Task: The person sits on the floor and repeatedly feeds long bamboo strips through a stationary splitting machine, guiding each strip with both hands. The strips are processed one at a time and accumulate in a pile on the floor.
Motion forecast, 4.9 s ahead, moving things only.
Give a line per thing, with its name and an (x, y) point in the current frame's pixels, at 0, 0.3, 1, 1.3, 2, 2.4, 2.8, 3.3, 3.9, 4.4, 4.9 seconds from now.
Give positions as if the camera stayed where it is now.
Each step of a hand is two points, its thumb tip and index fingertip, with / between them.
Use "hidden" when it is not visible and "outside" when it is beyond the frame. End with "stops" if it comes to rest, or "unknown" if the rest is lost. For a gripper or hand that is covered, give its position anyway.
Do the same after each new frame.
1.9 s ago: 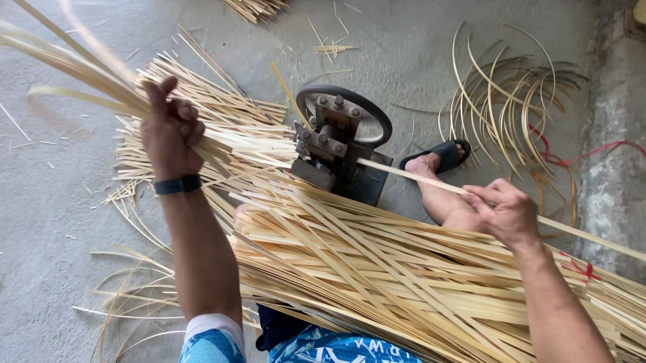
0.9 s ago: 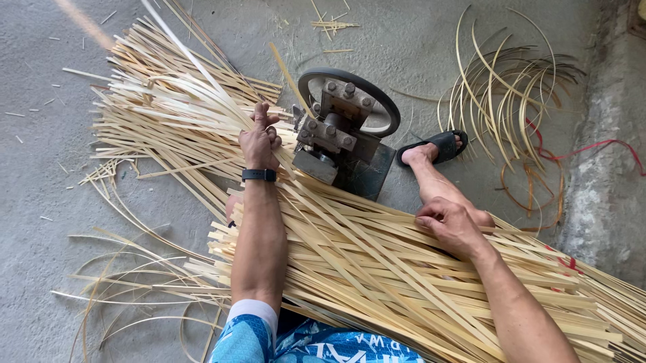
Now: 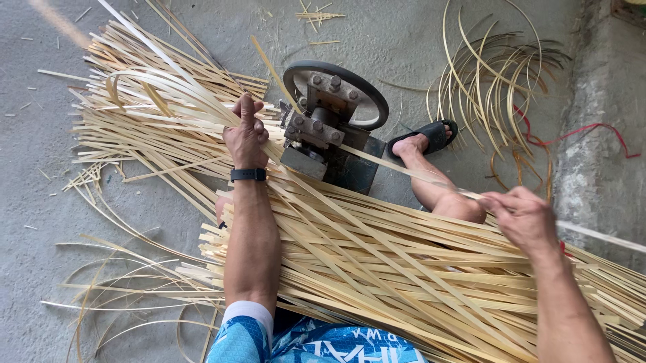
bunch of thin split bamboo strips: (200, 103) (205, 96) (199, 93) (190, 115) (206, 99) (208, 93) (205, 98) stops
flat bamboo strip: (500, 205) (418, 177) hidden hidden hidden hidden hidden hidden hidden hidden hidden
flat bamboo strip: hidden hidden (480, 217) (487, 210) (411, 175) (356, 147) hidden hidden hidden hidden hidden
flat bamboo strip: hidden hidden hidden hidden (476, 171) (497, 147) (493, 192) (395, 160) hidden hidden hidden
flat bamboo strip: hidden hidden hidden hidden hidden hidden hidden hidden (487, 225) (503, 200) (402, 170)
left hand: (245, 98)/(249, 98) (256, 100)/(259, 100) (238, 97)/(247, 97) (209, 105)/(224, 97) (249, 99)/(250, 102) (249, 98)/(254, 101) (243, 98)/(249, 100) stops
right hand: (484, 202)/(485, 195) (461, 194)/(462, 185) (468, 215)/(467, 214) (525, 224)/(526, 224) (460, 213)/(478, 183) (477, 183)/(475, 171) (407, 176)/(400, 158) (397, 208)/(397, 204) (454, 220)/(451, 211) (523, 206)/(524, 205) (432, 191)/(435, 173)

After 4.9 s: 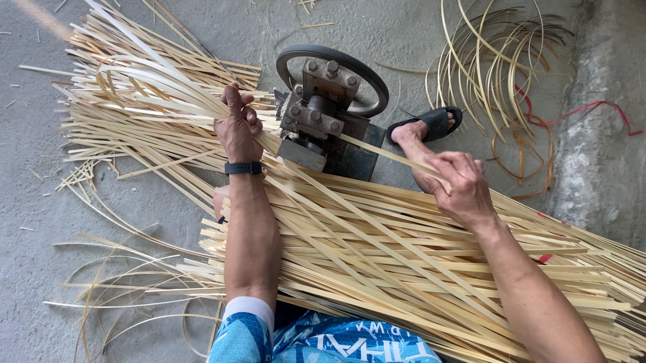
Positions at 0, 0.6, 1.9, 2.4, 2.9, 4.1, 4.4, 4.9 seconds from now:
flat bamboo strip: hidden hidden (502, 177) (408, 147) hidden hidden hidden hidden
flat bamboo strip: hidden hidden hidden hidden hidden (452, 202) (447, 167) (429, 166)
left hand: (228, 90)/(235, 88) (227, 89)/(235, 89) (230, 89)/(238, 88) (235, 91)/(240, 89) (234, 90)/(239, 93) (238, 92)/(241, 88) (242, 91)/(245, 89) (246, 92)/(248, 88)
right hand: (430, 179)/(432, 161) (434, 174)/(431, 163) (474, 176)/(471, 169) (407, 199)/(410, 180) (476, 183)/(472, 178) (413, 200)/(412, 195) (441, 166)/(441, 162) (403, 161)/(405, 155)

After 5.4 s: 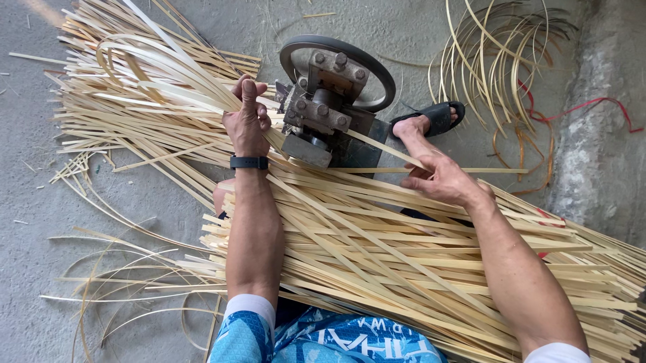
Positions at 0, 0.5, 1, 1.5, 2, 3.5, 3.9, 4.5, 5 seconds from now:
flat bamboo strip: (424, 170) (424, 170) (511, 186) (500, 192) (372, 138) hidden hidden hidden hidden
flat bamboo strip: hidden hidden hidden hidden hidden (455, 196) (506, 179) (404, 155) hidden
left hand: (246, 83)/(248, 77) (244, 83)/(246, 78) (228, 83)/(239, 77) (236, 83)/(240, 77) (243, 81)/(247, 77) (236, 82)/(242, 77) stops
right hand: (402, 187)/(407, 169) (400, 176)/(402, 156) (498, 183)/(494, 179) (437, 167)/(438, 155) (423, 201)/(425, 195) (414, 187)/(411, 184) (520, 184)/(522, 178) (401, 184)/(399, 173) (430, 202)/(428, 195)

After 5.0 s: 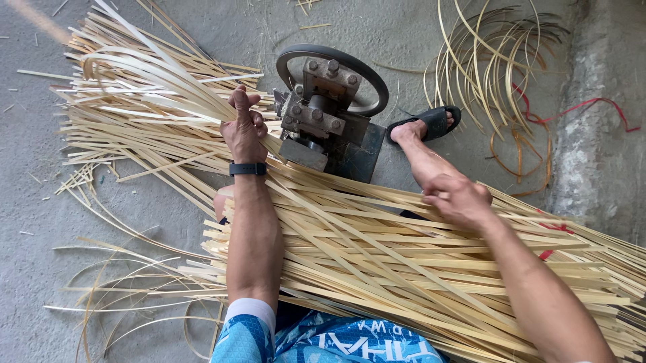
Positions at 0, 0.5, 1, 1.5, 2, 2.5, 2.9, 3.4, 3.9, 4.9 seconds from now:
bunch of thin split bamboo strips: (196, 96) (196, 93) (198, 91) (196, 90) (198, 88) (205, 90) (182, 89) (193, 92) stops
flat bamboo strip: (469, 209) (503, 177) (396, 146) hidden hidden hidden hidden hidden hidden hidden
flat bamboo strip: hidden hidden hidden (456, 209) (467, 212) (490, 204) (496, 173) (447, 169) (357, 134) hidden
flat bamboo strip: hidden hidden hidden hidden hidden hidden hidden hidden (461, 200) (426, 163)
left hand: (238, 92)/(242, 87) (239, 91)/(243, 87) (241, 92)/(245, 87) (245, 93)/(248, 90) (244, 89)/(249, 87) (239, 88)/(247, 83) (197, 84)/(218, 78) (220, 82)/(231, 82) (213, 80)/(224, 74) (217, 84)/(227, 79)
right hand: (428, 203)/(426, 196) (472, 174)/(474, 165) (417, 189)/(416, 180) (424, 205)/(422, 199) (421, 207)/(419, 197) (451, 193)/(449, 187) (495, 177)/(499, 171) (442, 171)/(441, 162) (397, 184)/(396, 184) (427, 168)/(428, 162)

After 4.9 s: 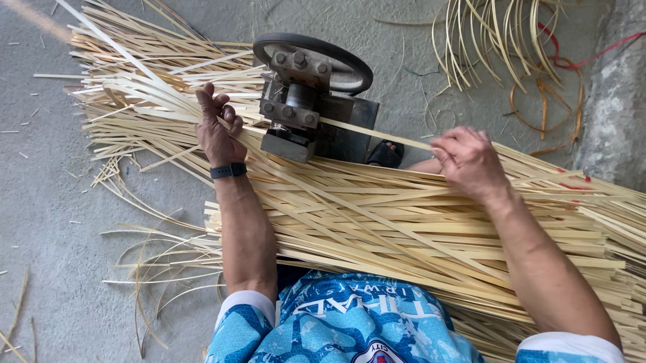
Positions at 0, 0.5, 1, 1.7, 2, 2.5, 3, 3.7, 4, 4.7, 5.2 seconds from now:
bunch of thin split bamboo strips: (177, 103) (176, 102) (168, 106) (170, 105) (170, 105) (172, 104) (184, 91) (138, 106) (154, 110) (171, 67) (136, 96)
flat bamboo strip: (429, 147) (351, 118) hidden hidden hidden hidden hidden hidden hidden hidden hidden
flat bamboo strip: hidden (498, 185) (483, 159) (351, 120) hidden hidden hidden hidden hidden hidden hidden
flat bamboo strip: hidden hidden hidden (488, 188) (523, 178) (503, 161) (411, 144) hidden hidden hidden hidden
flat bamboo strip: hidden hidden hidden hidden hidden hidden hidden (494, 150) (363, 133) hidden hidden
brownish bamboo strip: hidden hidden hidden hidden hidden hidden hidden hidden hidden (456, 176) (476, 177)
left hand: (197, 96)/(210, 85) (195, 95)/(208, 85) (188, 97)/(202, 87) (198, 96)/(207, 86) (198, 97)/(206, 89) (207, 95)/(210, 87) (231, 85)/(235, 90) (165, 90)/(182, 88) (185, 99)/(207, 95) (217, 80)/(231, 83) (166, 85)/(188, 88)
right hand: (429, 154)/(431, 146) (436, 197)/(437, 189) (484, 162)/(485, 156) (405, 182)/(403, 178) (464, 177)/(462, 169) (494, 161)/(496, 155) (487, 178)/(480, 166) (423, 145)/(423, 148) (384, 142)/(383, 139) (409, 179)/(408, 176) (437, 183)/(436, 178)

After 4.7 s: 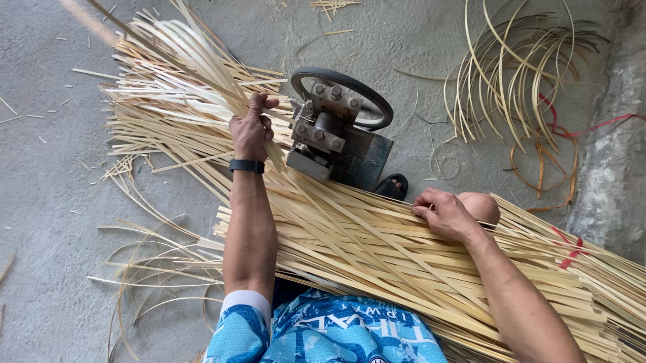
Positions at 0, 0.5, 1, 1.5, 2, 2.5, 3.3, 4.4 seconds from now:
bunch of thin split bamboo strips: (214, 76) (177, 96) (197, 97) (212, 95) (216, 93) (216, 98) (216, 97) (190, 105)
brownish bamboo strip: (459, 215) (480, 218) (475, 199) (390, 167) hidden hidden hidden hidden
flat bamboo strip: hidden hidden hidden hidden (467, 217) (497, 202) (365, 150) hidden
flat bamboo strip: hidden hidden hidden hidden hidden hidden (472, 218) (430, 184)
left hand: (254, 94)/(264, 98) (207, 90)/(224, 96) (229, 94)/(240, 101) (258, 103)/(259, 103) (257, 98)/(261, 101) (256, 103)/(257, 104) (257, 103)/(258, 104) (231, 111)/(232, 109)
right hand: (414, 211)/(414, 208) (442, 219)/(441, 214) (458, 195)/(459, 193) (410, 179)/(407, 171) (414, 211)/(414, 206) (485, 197)/(487, 197) (415, 206)/(416, 205) (431, 189)/(433, 186)

